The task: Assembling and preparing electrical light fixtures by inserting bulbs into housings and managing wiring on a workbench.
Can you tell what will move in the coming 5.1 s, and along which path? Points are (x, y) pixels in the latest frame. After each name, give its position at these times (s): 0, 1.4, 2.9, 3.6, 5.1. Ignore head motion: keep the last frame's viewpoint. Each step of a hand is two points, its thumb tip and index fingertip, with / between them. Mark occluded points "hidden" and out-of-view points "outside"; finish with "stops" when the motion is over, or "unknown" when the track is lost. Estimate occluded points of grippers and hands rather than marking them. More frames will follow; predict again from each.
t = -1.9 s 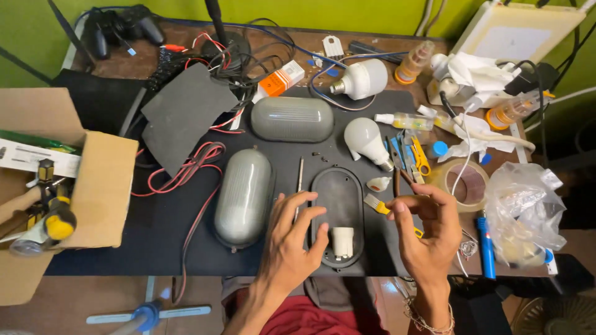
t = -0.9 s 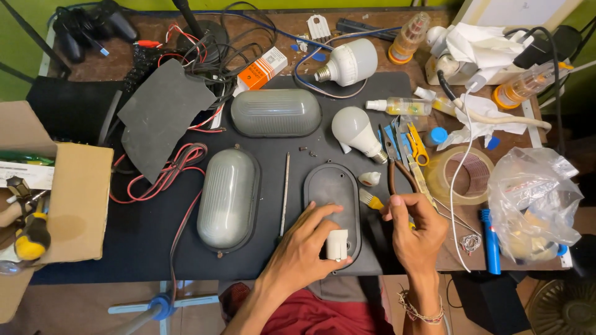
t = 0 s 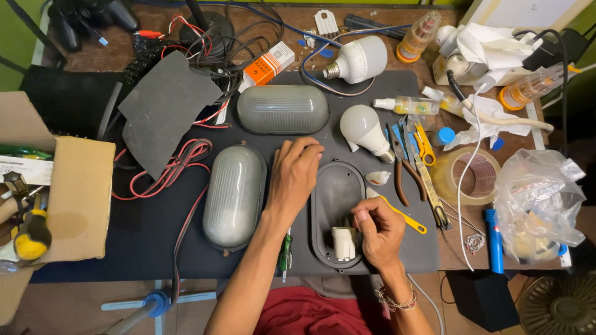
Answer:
orange and white glue box: (268, 64) (268, 64) (276, 51) (333, 57) (364, 188)
small white glue bottle: (378, 177) (378, 177) (378, 177) (378, 177) (391, 179)
left hand: (317, 154)/(322, 151) (306, 196)/(309, 179) (281, 79)/(269, 53) (316, 90)/(332, 49) (374, 161)/(371, 147)
right hand: (359, 209)/(354, 214) (357, 208)/(357, 201) (370, 154)/(373, 134) (404, 186)/(414, 158) (398, 182)/(392, 168)

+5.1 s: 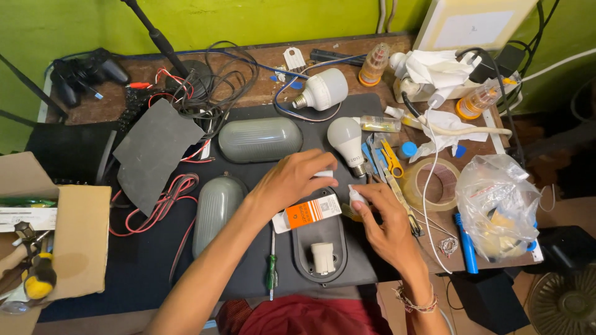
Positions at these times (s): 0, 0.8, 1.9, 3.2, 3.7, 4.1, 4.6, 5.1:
small white glue bottle: (357, 196) (354, 200) (345, 206) (326, 206) (321, 213) (318, 209) hidden hidden
white glue bottle cap: (324, 173) (337, 194) (330, 192) (350, 200) (338, 200) (328, 199) (315, 199) (315, 209)
left hand: (336, 183)/(332, 171) (345, 201)/(349, 197) (330, 212)/(325, 172) (295, 208)/(298, 208) (302, 211)/(310, 212) (304, 206)/(307, 203) (315, 203)/(321, 197) (314, 207)/(318, 208)
right hand: (356, 201)/(351, 188) (348, 204)/(343, 189) (344, 206)/(334, 201) (323, 215)/(334, 195) (313, 221)/(318, 214) (311, 215)/(314, 209) stops

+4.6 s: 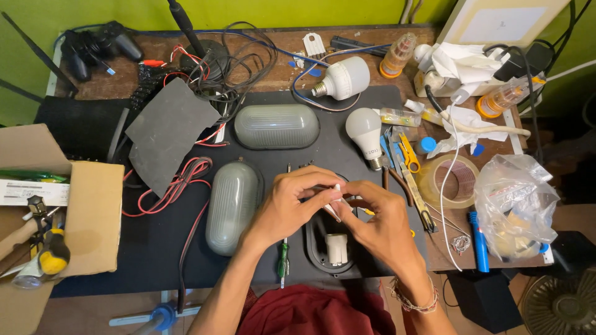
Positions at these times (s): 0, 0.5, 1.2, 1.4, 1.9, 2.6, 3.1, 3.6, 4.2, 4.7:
orange and white glue box: (332, 207) (333, 211) (338, 210) (335, 207) (328, 214) (328, 205) (346, 208) (398, 212) (426, 218) (421, 216)
small white glue bottle: hidden hidden hidden hidden hidden (328, 204) (348, 205) hidden hidden hidden
white glue bottle cap: (337, 187) (338, 197) (334, 196) (312, 186) (308, 206) (297, 197) (317, 196) (371, 198) (402, 205) (399, 202)
metal tweezers: (451, 222) (451, 222) (451, 222) (451, 222) (451, 222) (451, 222) hidden hidden hidden (501, 233)
left hand: (336, 192)/(343, 186) (336, 195)/(340, 197) (333, 197)/(341, 194) (308, 187)/(324, 182) (336, 217)/(313, 208) (329, 218)/(305, 201) (355, 220)/(327, 202) (393, 221)/(379, 205) (420, 231)/(411, 212) (413, 226)/(408, 208)
right hand: (334, 204)/(335, 194) (333, 206)/(334, 194) (338, 206)/(337, 196) (339, 206)/(338, 196) (339, 209)/(333, 204) (357, 212)/(350, 215) (396, 211)/(398, 198) (451, 204)/(454, 210) (451, 234)/(451, 228) (492, 234)/(504, 234)

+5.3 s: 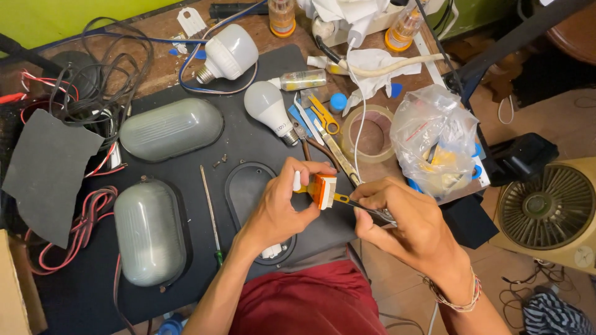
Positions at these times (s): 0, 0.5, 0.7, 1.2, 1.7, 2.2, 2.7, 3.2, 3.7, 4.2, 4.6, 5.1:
orange and white glue box: (323, 191) (321, 195) (320, 196) (323, 198) (317, 194) (315, 185) (323, 170) (325, 169) (324, 177) stops
small white glue bottle: hidden hidden hidden hidden hidden (334, 179) (339, 170) (350, 172) (349, 167) (353, 155) (332, 153) (347, 169)
white glue bottle cap: (297, 181) (297, 183) (297, 184) (298, 185) (297, 181) (297, 175) (303, 161) (309, 155) (302, 164) (310, 169) (288, 171) (299, 181)
metal tweezers: (371, 210) (362, 211) (362, 213) (356, 211) (364, 212) (373, 197) (381, 186) (395, 186) (405, 181) (416, 180) (429, 192) (379, 189)
left hand: (316, 203)/(306, 188) (313, 207)/(303, 190) (313, 208)/(303, 190) (316, 209)/(306, 190) (311, 207)/(304, 187) (319, 199)/(300, 180) (334, 185)/(310, 167) (338, 179)/(318, 159) (347, 193)/(310, 167) (350, 159)/(321, 174) (332, 161)/(296, 176) (349, 179)/(309, 190)
right hand: (352, 209)/(365, 211) (349, 214)/(368, 216) (349, 214)/(369, 214) (342, 213)/(363, 218) (358, 217)/(378, 217) (377, 205)/(399, 207) (392, 192)/(414, 199) (403, 185)/(426, 199) (405, 177)/(421, 186) (415, 177)/(441, 188) (431, 195)/(438, 191) (393, 202)/(397, 200)

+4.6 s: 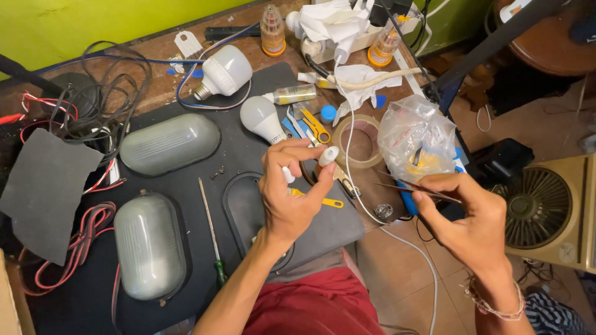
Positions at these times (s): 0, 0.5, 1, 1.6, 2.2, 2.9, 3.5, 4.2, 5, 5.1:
orange and white glue box: (323, 175) (323, 175) (323, 175) (323, 175) (323, 175) (323, 175) (323, 175) (322, 184) (320, 189) (320, 189)
small white glue bottle: (328, 156) (342, 171) (347, 184) (323, 211) (326, 209) (333, 215) (351, 190) (360, 169) hidden hidden
white glue bottle cap: (288, 174) (298, 183) (308, 189) (296, 185) (302, 180) (307, 186) (343, 169) (396, 154) hidden hidden
metal tweezers: (417, 189) (372, 191) (368, 192) (361, 192) stops
left hand: (328, 164)/(296, 178) (344, 179)/(308, 191) (347, 188)/(317, 195) (275, 168)/(310, 180) (304, 180)/(336, 177) (323, 198)/(313, 186) (327, 178)/(300, 130) (332, 190)/(328, 164) (325, 203)/(327, 171) (323, 203)/(324, 171)
right hand: (419, 192)/(425, 189) (385, 204)/(389, 201) (349, 205)/(359, 165) (321, 218)/(316, 198) (331, 212)/(318, 195) (342, 213)/(341, 206) (365, 187)/(359, 163) (370, 175)/(381, 144) (327, 194)/(329, 182) (332, 191)/(332, 181)

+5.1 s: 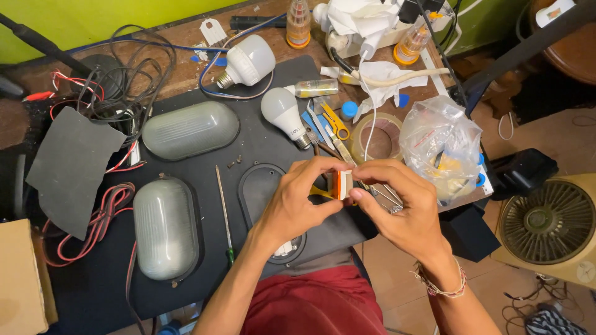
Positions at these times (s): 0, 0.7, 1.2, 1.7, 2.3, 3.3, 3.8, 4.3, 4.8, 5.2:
orange and white glue box: (342, 184) (336, 190) (330, 193) (331, 194) (356, 158) (391, 141) (378, 141) (363, 148) (346, 155) (346, 155)
left hand: (341, 200)/(345, 168) (340, 204)/(344, 173) (344, 200)/(344, 181) (341, 199)/(344, 172) (335, 200)/(314, 151) (379, 306)/(406, 278) unknown
right hand: (352, 188)/(354, 178) (341, 192)/(345, 170) (334, 203)/(345, 176) (332, 200)/(333, 195) (374, 162)/(377, 141) (397, 152)/(402, 144) (382, 151)/(391, 137) (334, 159)/(334, 148) (214, 191)/(209, 176) (198, 194)/(192, 179)

